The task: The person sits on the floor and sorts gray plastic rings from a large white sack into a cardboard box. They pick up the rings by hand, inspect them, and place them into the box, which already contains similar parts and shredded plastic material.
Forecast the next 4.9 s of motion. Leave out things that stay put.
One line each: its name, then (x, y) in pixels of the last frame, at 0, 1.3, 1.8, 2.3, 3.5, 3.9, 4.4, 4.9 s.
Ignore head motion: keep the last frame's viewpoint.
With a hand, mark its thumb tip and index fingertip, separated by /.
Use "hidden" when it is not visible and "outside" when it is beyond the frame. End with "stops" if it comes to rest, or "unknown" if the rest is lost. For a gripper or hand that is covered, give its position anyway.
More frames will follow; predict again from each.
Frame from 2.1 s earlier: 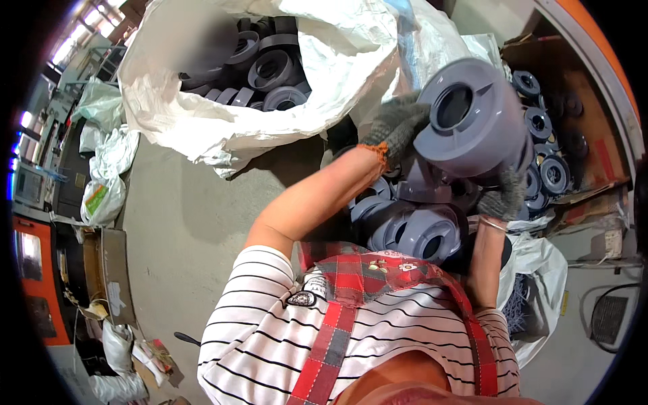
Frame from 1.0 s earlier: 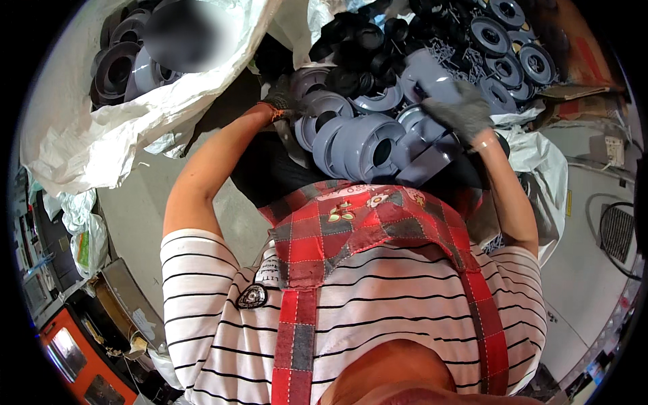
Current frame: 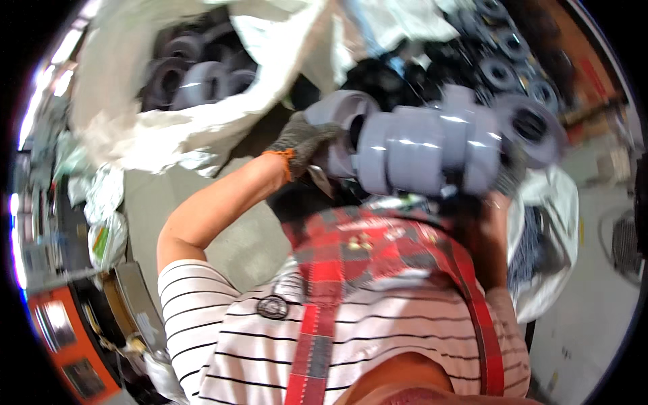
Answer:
stack of gray plastic rings: (427, 144) (218, 55) stops
gray plastic ring: hidden (408, 133) (410, 129) (404, 188) (393, 118) (385, 112) (373, 117) (373, 117)
gray plastic ring: (444, 117) (444, 117) (444, 117) (444, 117) (444, 117) (439, 107) (413, 120) (382, 92)
gray plastic ring: hidden (433, 173) (481, 95) stops
black plastic cap: hidden hidden hidden (423, 102) (399, 126) (382, 119) (356, 129) (356, 129)
black plastic cap: hidden hidden hidden hidden hidden hidden (411, 73) (406, 89)
left hand: (337, 131)/(332, 114) (399, 153)/(396, 140) (398, 144)/(392, 133) (389, 181)/(391, 167) (392, 127)/(389, 119) (392, 146)/(374, 111) (407, 140)/(414, 113) (389, 92)/(383, 91)
right hand: (498, 144)/(497, 135) (454, 155)/(450, 149) (455, 108)/(461, 105) (424, 113)/(423, 91) (399, 125)/(403, 131) (414, 125)/(427, 107) (408, 92)/(418, 88) (404, 100)/(413, 76)

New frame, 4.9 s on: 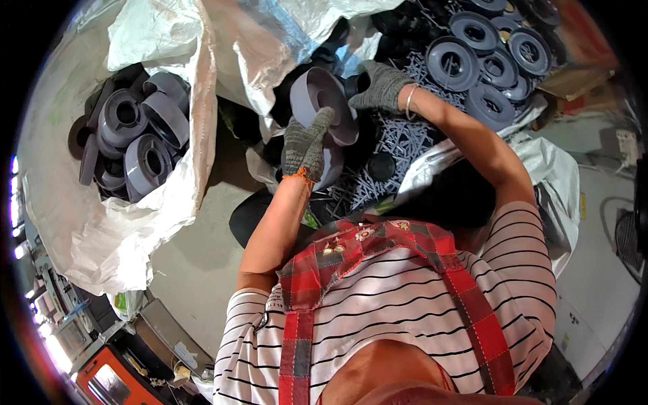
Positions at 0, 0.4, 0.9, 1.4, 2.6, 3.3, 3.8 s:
gray plastic ring: (324, 105) (369, 125) (361, 106) (372, 158) stops
gray plastic ring: (452, 64) (452, 64) (452, 64) (431, 64) (411, 95) (421, 128) (408, 110)
black plastic cap: (355, 87) (376, 129) (379, 114) (381, 150) hidden hidden hidden
black plastic cap: hidden hidden hidden hidden (413, 102) (426, 132) (421, 111)
left hand: (330, 112)/(324, 106) (354, 133)/(360, 122) (386, 146)/(361, 103) (383, 109)/(371, 94) (396, 98)/(399, 95) (396, 122)/(404, 118) (415, 128)/(404, 105)
right hand: (355, 103)/(362, 65) (388, 149)/(370, 105) (382, 123)/(384, 127) (414, 82)/(414, 62) (415, 94)/(410, 77) (436, 147)/(412, 114) (422, 125)/(421, 94)

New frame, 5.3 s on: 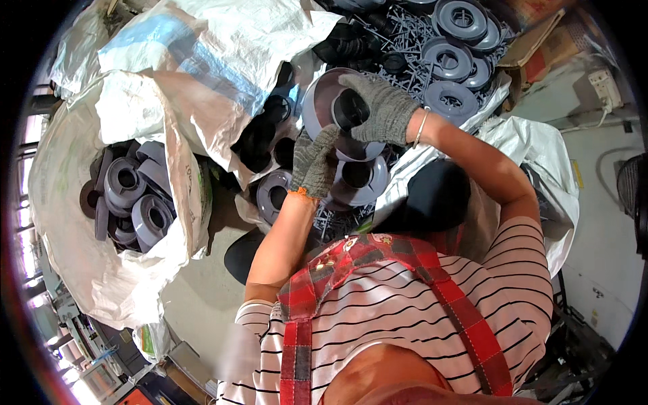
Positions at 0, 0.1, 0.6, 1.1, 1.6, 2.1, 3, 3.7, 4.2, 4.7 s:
gray plastic ring: (342, 113) (342, 121) (346, 133) (356, 165) (356, 171) stops
gray plastic ring: (451, 101) (451, 101) (451, 101) (426, 96) (331, 102) (340, 98) (345, 108) (362, 99) stops
gray plastic ring: (447, 60) (447, 60) (447, 60) (447, 60) (447, 60) (447, 60) (447, 60) (447, 60) (358, 89) (295, 109)
gray plastic ring: (473, 72) (473, 72) (473, 72) (473, 72) (473, 72) (473, 72) (473, 72) (474, 69) (408, 85) (394, 110)
black plastic cap: (349, 108) (348, 119) (361, 138) (356, 162) stops
black plastic cap: hidden hidden hidden hidden hidden (349, 93) (355, 111) (364, 97) stops
left hand: (332, 128)/(334, 113) (329, 133)/(333, 118) (349, 158)/(343, 135) (357, 160)/(349, 136) (308, 111)/(306, 100) (324, 112)/(329, 106) (362, 142)/(352, 116) (348, 134)/(334, 110) (334, 88)/(333, 83) (287, 106)/(285, 100)
right hand: (357, 130)/(348, 84) (356, 139)/(347, 92) (377, 174)/(361, 129) (414, 110)/(414, 86) (389, 65)/(389, 60) (353, 112)/(345, 71) (374, 143)/(368, 107) (461, 78)/(462, 76) (394, 110)/(388, 96) (337, 37)/(332, 29)

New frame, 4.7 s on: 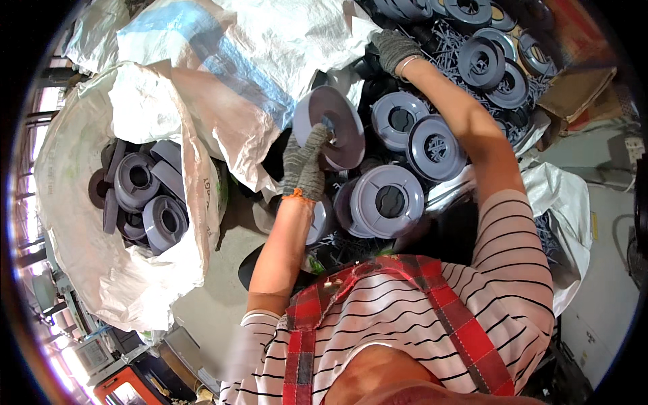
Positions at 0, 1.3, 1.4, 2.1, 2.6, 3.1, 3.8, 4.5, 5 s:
gray plastic ring: (329, 127) (374, 185) (382, 200) (396, 205) stops
gray plastic ring: (437, 148) (436, 161) (437, 147) (332, 139) (349, 150) (358, 190) (348, 148) stops
gray plastic ring: (481, 62) (481, 62) (481, 62) (481, 62) (481, 62) (481, 62) (479, 61) (379, 92) (388, 122)
black plastic cap: (373, 53) (383, 187) (383, 201) (400, 206) stops
black plastic cap: hidden hidden hidden (371, 104) (360, 135) (369, 161) (346, 145) hidden hidden
left hand: (324, 128)/(320, 117) (385, 241)/(368, 190) (388, 247)/(392, 202) (318, 135)/(321, 129) (337, 156)/(342, 144) (350, 185)/(344, 149) (357, 150)/(344, 130) (349, 96)/(362, 87) (354, 119)/(373, 105)
right hand: (379, 48)/(374, 39) (421, 153)/(429, 126) (436, 132)/(449, 108) (372, 123)/(379, 86) (369, 158)/(355, 108) (379, 197)/(372, 139) (487, 66)/(494, 64) (391, 68)/(399, 58) (437, 127)/(441, 105)

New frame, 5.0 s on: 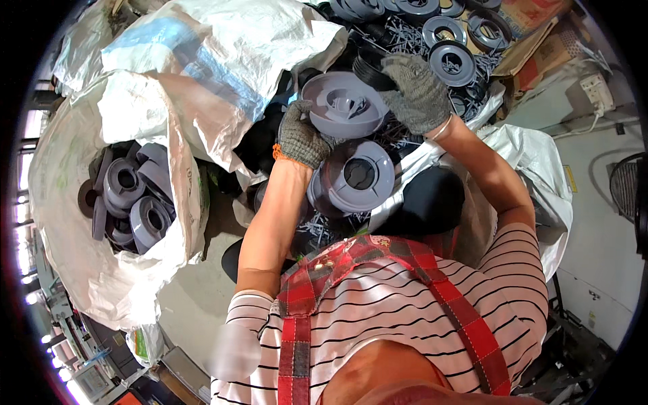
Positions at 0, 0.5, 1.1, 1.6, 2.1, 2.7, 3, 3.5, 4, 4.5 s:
gray plastic ring: (344, 104) (350, 117) (347, 120) (334, 97) (349, 109) (358, 99) stops
gray plastic ring: hidden hidden hidden (410, 25) (396, 45) (341, 71) (323, 75) (348, 91) (353, 120) (332, 101)
black plastic cap: (373, 69) (357, 114) (355, 121) (347, 99) (351, 113) hidden hidden hidden hidden hidden
black plastic cap: hidden hidden hidden hidden hidden hidden (355, 62) (368, 72) (361, 124) (349, 107)
left hand: (313, 102)/(330, 90) (318, 127)/(326, 119) (321, 132)/(326, 124) (342, 124)/(335, 99) (361, 136)/(354, 110) (321, 78)/(324, 74) (303, 83)/(306, 77) (330, 100)/(333, 97) (330, 132)/(335, 123) (346, 133)/(332, 106)
right hand: (382, 96)/(383, 76) (366, 141)/(364, 105) (362, 143)/(345, 89) (350, 119)/(354, 106) (395, 57)/(402, 50) (357, 75)/(346, 65) (368, 59)/(362, 53) (378, 96)/(372, 73) (368, 144)/(350, 95) (353, 110)/(354, 117)

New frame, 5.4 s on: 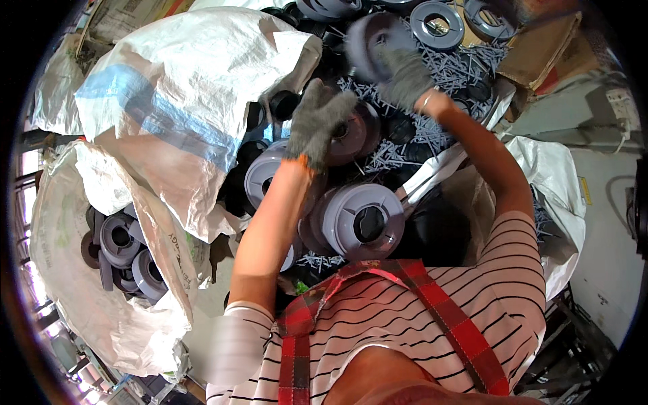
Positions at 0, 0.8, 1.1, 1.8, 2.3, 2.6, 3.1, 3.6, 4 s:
gray plastic ring: (380, 47) (311, 84) (322, 125) (299, 143) (260, 153) stops
gray plastic ring: (436, 25) (436, 25) (436, 25) (436, 25) (435, 23) (434, 29) (340, 104) (328, 162) (304, 223)
black plastic cap: hidden (364, 47) (334, 114) (321, 140) (254, 149) (254, 147) (254, 147) hidden hidden
black plastic cap: hidden hidden hidden hidden hidden hidden hidden (355, 125) (317, 208)
left hand: (342, 102)/(340, 89) (278, 87)/(289, 80) (304, 145)/(311, 135) (311, 196)/(299, 162) (275, 179)/(246, 151) (305, 157)/(286, 120) (346, 129)/(329, 101) (281, 166)/(297, 147) (279, 229)/(292, 211)
right hand: (382, 85)/(384, 55) (368, 43)/(372, 33) (333, 149)/(335, 87) (324, 168)/(316, 124) (440, 27)/(439, 18) (440, 44)/(440, 28) (400, 99)/(408, 90) (357, 119)/(359, 91) (334, 230)/(301, 165)

